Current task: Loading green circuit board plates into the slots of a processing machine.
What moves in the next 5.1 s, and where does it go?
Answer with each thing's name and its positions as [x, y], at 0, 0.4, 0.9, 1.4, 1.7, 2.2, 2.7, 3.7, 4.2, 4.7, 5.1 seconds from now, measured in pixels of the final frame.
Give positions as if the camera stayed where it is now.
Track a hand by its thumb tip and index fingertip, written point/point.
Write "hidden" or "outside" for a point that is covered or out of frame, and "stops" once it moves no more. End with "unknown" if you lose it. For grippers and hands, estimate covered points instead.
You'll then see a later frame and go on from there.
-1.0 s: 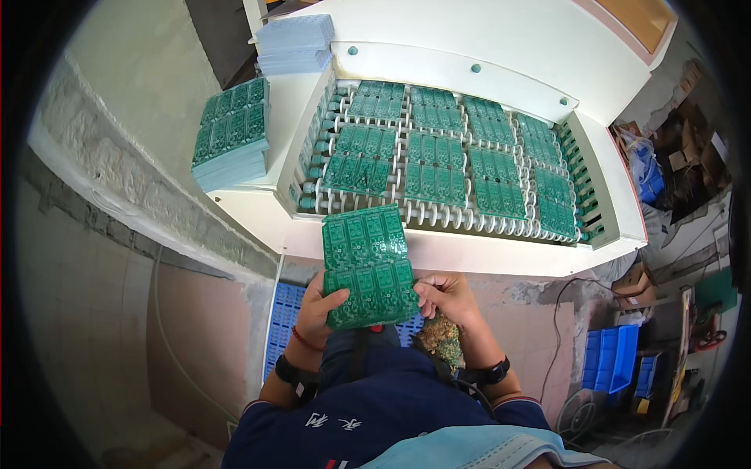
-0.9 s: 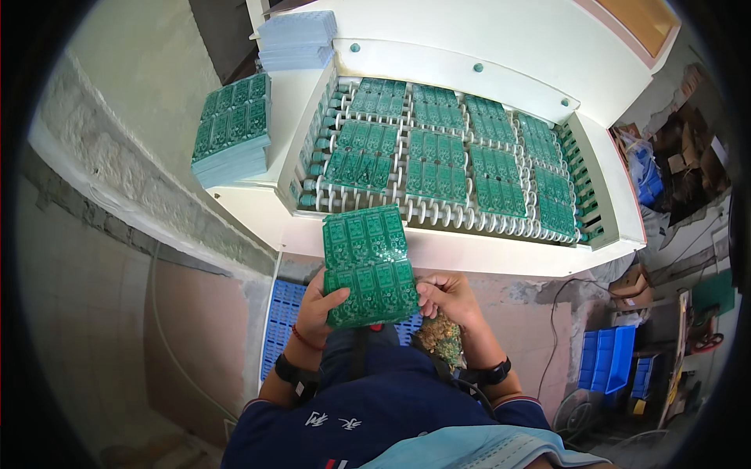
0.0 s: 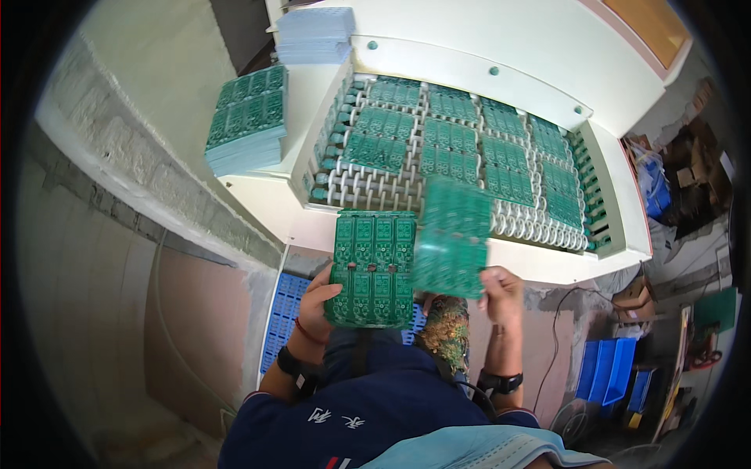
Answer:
stack of green circuit boards: [373, 269] [355, 274] [356, 269] [384, 258] [391, 259] [389, 265] [393, 267] [391, 264] [397, 258] [398, 255] [391, 252]
green circuit board: [453, 238] [418, 224] [374, 137] stops
green circuit board: hidden hidden [405, 212] [448, 157] stops
green circuit board: hidden hidden hidden hidden [442, 247] [523, 215] [501, 170] stops
green circuit board: hidden hidden hidden hidden hidden [538, 226] [567, 227] [550, 197] stops
left hand: [338, 287]/[358, 264] [316, 299]/[337, 272] [327, 297]/[340, 268] [358, 285]/[368, 259] [377, 279]/[387, 254] [366, 286]/[376, 262] [369, 287]/[379, 263] [367, 285]/[379, 263] [357, 272]/[382, 259] [374, 283]/[385, 263] [370, 281]/[376, 259]
right hand: [486, 274]/[482, 282] [452, 257]/[449, 263] [450, 243]/[443, 246] [479, 268]/[477, 270] [482, 277]/[476, 285] [564, 255]/[558, 261] [559, 248]/[569, 242] [432, 299]/[427, 300] [432, 293]/[427, 295] [439, 291]/[430, 282] [436, 294]/[442, 288]

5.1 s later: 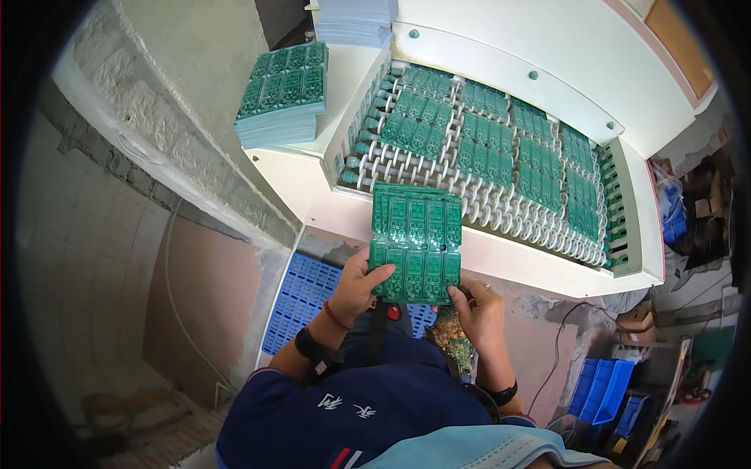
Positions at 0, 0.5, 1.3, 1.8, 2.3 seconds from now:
stack of green circuit boards: [415, 244] [394, 243] [381, 258] [414, 248] [406, 250]
green circuit board: hidden [487, 235] [411, 167] stops
green circuit board: hidden hidden [456, 204] [487, 198] [487, 198]
left hand: [392, 272]/[400, 250] [370, 273]/[377, 248] [350, 289]/[361, 260] [386, 277]/[395, 250] [366, 260]/[389, 245]
right hand: [456, 292]/[462, 286] [518, 276]/[509, 283] [492, 238]/[482, 242] [460, 288]/[456, 284] [564, 249]/[563, 248]

